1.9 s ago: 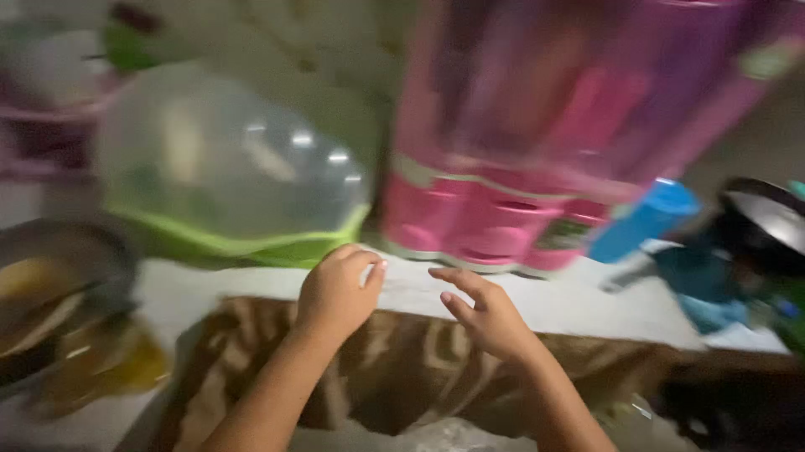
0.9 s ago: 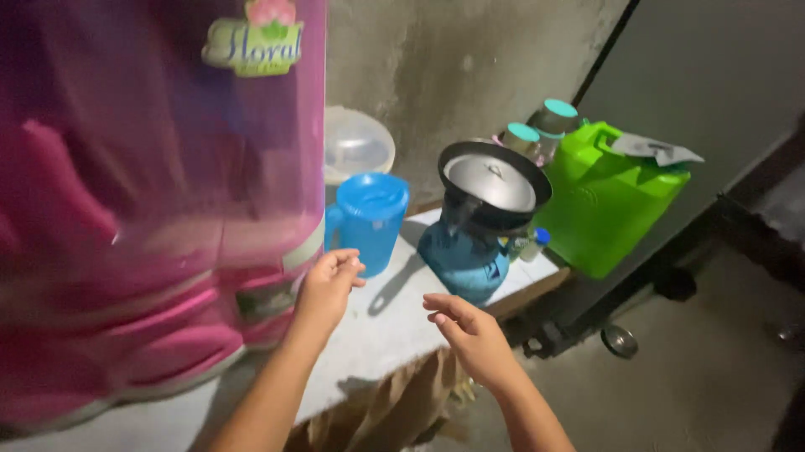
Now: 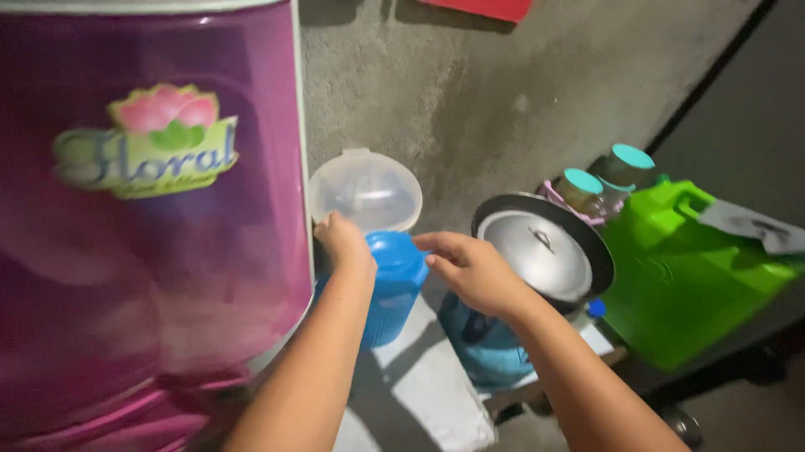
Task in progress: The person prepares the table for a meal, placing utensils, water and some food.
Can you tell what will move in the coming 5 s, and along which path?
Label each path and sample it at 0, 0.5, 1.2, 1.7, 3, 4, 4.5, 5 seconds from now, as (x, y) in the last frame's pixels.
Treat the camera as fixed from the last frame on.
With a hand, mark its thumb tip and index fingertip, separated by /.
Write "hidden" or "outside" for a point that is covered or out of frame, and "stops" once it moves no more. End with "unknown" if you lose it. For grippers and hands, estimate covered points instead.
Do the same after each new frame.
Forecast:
clear drinking straw: hidden hidden hidden hidden (405, 203) outside outside hidden
translucent domed utensil holder lid: (366, 193) (369, 162) (379, 148) (383, 145) (384, 163) (350, 330) hidden hidden
left hand: (334, 213)/(335, 212) (302, 182)/(313, 175) (305, 180)/(318, 168) (308, 176)/(321, 165) (316, 183)/(324, 179) outside outside unknown
right hand: (426, 262)/(413, 247) (423, 226)/(412, 226) (356, 233)/(350, 229) (373, 206)/(373, 207) (409, 214)/(407, 206) outside outside unknown

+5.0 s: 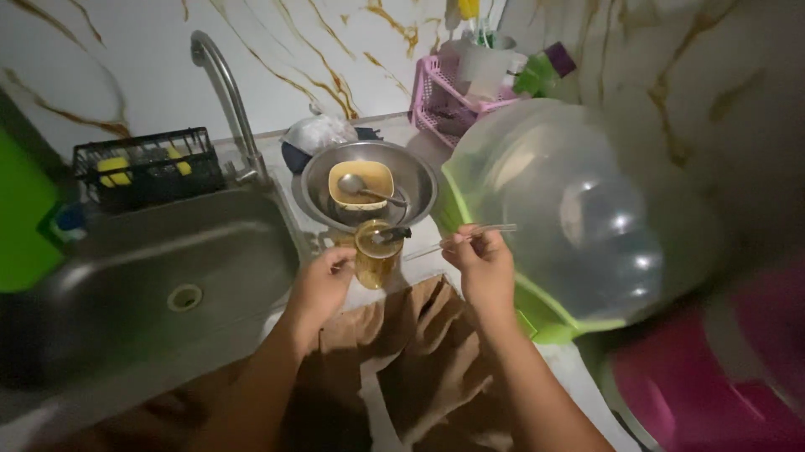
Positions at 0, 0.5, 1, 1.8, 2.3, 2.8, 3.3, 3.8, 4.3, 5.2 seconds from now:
clear drinking straw: (460, 239) (424, 217) (450, 242) (385, 243) hidden hidden hidden (458, 214) (432, 219) (398, 238)
left hand: (352, 264)/(353, 252) (362, 251)/(372, 218) (378, 243)/(390, 223) (367, 265)/(385, 211) (368, 252)/(383, 223) (368, 251)/(384, 222) (363, 241)/(380, 220) (386, 264)/(388, 213) (390, 261)/(388, 219) (371, 267)/(383, 206)
right hand: (458, 235)/(462, 231) (427, 214)/(429, 215) (447, 242)/(441, 238) (381, 250)/(385, 241) (381, 256)/(387, 230) (393, 249)/(401, 225) (398, 260)/(406, 234) (465, 203)/(454, 204) (432, 211)/(419, 216) (392, 240)/(397, 236)

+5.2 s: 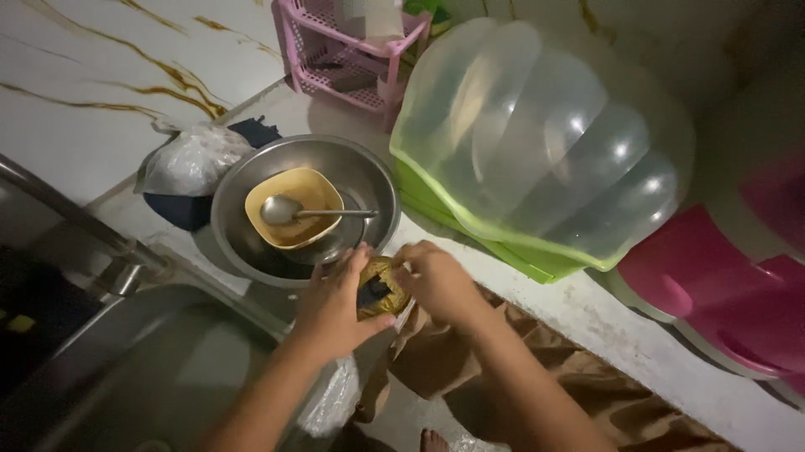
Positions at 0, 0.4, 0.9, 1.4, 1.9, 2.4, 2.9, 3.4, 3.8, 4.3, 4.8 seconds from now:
amber glass mug: (381, 290) (379, 290) (372, 290) (357, 295) (367, 293) (355, 296) (362, 290) (364, 290) (380, 288) stops
clear mug lid with black flap: (381, 286) (379, 287) (371, 285) (359, 291) (370, 288) (358, 293) (364, 287) (366, 286) (381, 284) stops
clear drinking straw: (399, 267) (406, 258) (394, 267) (380, 278) (370, 273) (376, 276) (382, 266) (387, 256) (391, 249) (421, 242) (387, 271)
left hand: (391, 319)/(364, 240) (397, 316)/(343, 242) (403, 310)/(343, 249) (395, 308)/(321, 252) (402, 305)/(318, 247) (395, 309)/(321, 246) (398, 304)/(319, 242) (401, 302)/(319, 242) (396, 308)/(364, 272) (395, 314)/(371, 266) (392, 313)/(351, 258)
right hand: (396, 274)/(395, 264) (407, 259)/(406, 251) (380, 292)/(365, 268) (380, 296)/(382, 286) (377, 292)/(378, 277) (379, 314)/(363, 286) (376, 291)/(365, 283) (388, 287)/(383, 282) (389, 258)/(387, 241) (418, 233)/(417, 240) (385, 267)/(385, 258)

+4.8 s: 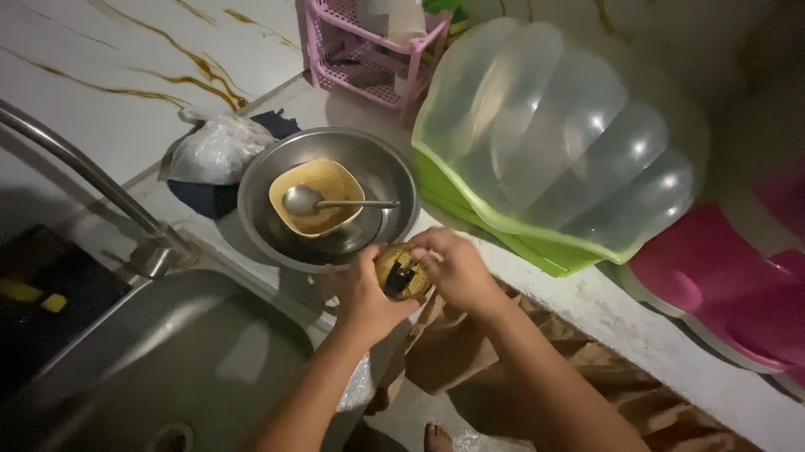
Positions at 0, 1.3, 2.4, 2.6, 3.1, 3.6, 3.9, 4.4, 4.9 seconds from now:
amber glass mug: (401, 276) (509, 295) outside outside hidden hidden hidden hidden hidden
clear mug lid with black flap: (402, 271) (514, 282) outside outside hidden hidden hidden hidden hidden
clear drinking straw: (414, 259) (528, 284) outside outside hidden hidden hidden hidden hidden
left hand: (416, 300)/(377, 246) (477, 260)/(460, 278) outside outside unknown
right hand: (413, 255)/(412, 246) (541, 328)/(553, 272) outside outside unknown

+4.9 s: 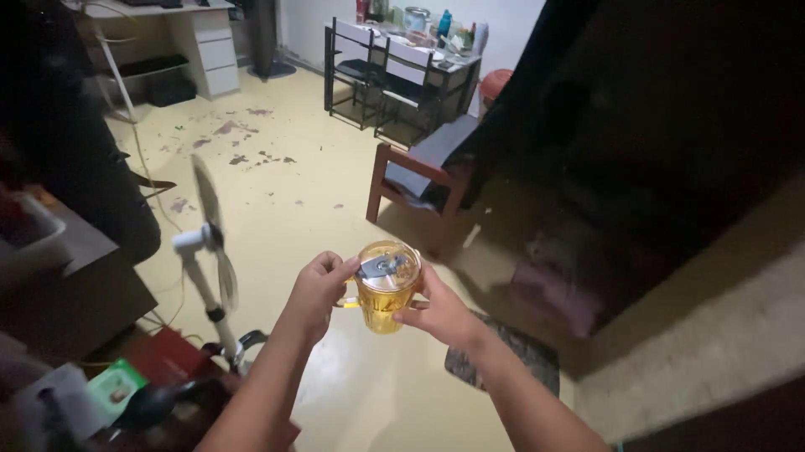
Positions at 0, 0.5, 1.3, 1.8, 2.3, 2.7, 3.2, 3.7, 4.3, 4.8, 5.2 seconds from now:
amber glass mug: (386, 290) (399, 169) (368, 74) (330, 37) (345, 23) (350, 12) (350, 3) (360, 2) outside (372, 13) (372, 14)
clear mug lid with black flap: (387, 266) (400, 151) (367, 61) (330, 25) (345, 12) (350, 3) outside outside outside (373, 8) (372, 10)
clear drinking straw: (398, 262) (405, 151) (370, 59) (333, 25) (349, 11) (352, 2) outside outside outside (375, 8) (373, 10)
left hand: (356, 261)/(337, 273) (379, 144)/(370, 155) (339, 55)/(347, 63) (308, 17)/(312, 24) (335, 10)/(335, 12) (342, 2)/(341, 3) outside outside (359, 1)/(359, 4) (357, 16)/(357, 17) (357, 17)/(358, 19)
right hand: (392, 316)/(401, 258) (406, 176)/(407, 150) (375, 76)/(371, 57) (336, 37)/(337, 22) (348, 18)/(354, 8) (355, 10)/outside outside outside outside (368, 11)/(380, 4) (367, 13)/(379, 6)

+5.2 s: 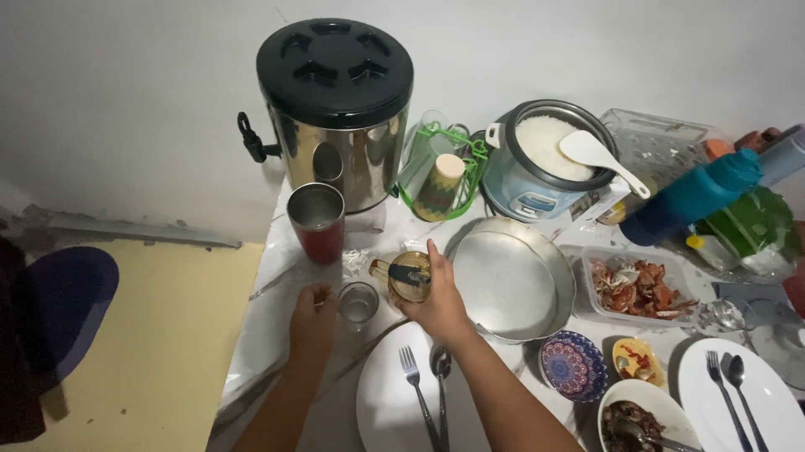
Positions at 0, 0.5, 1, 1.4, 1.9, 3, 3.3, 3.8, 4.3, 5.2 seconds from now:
amber glass mug: (407, 280) (425, 299) (330, 371) (315, 365) (319, 358) (312, 353) (312, 353) hidden hidden hidden
clear mug lid with black flap: (411, 275) (429, 295) (325, 368) (310, 362) (315, 356) (309, 346) (309, 346) hidden hidden hidden
clear drinking straw: (421, 276) (441, 299) (340, 366) (323, 360) (326, 355) hidden hidden hidden hidden hidden
left hand: (332, 297)/(329, 288) (318, 304)/(314, 296) (291, 344)/(295, 340) (284, 350)/(288, 345) (288, 347)/(290, 341) (454, 355)/(457, 347) outside outside unknown
right hand: (395, 303)/(435, 238) (413, 332)/(462, 253) (319, 415)/(334, 322) (307, 412)/(308, 330) (318, 403)/(317, 325) outside/(634, 431) outside unknown

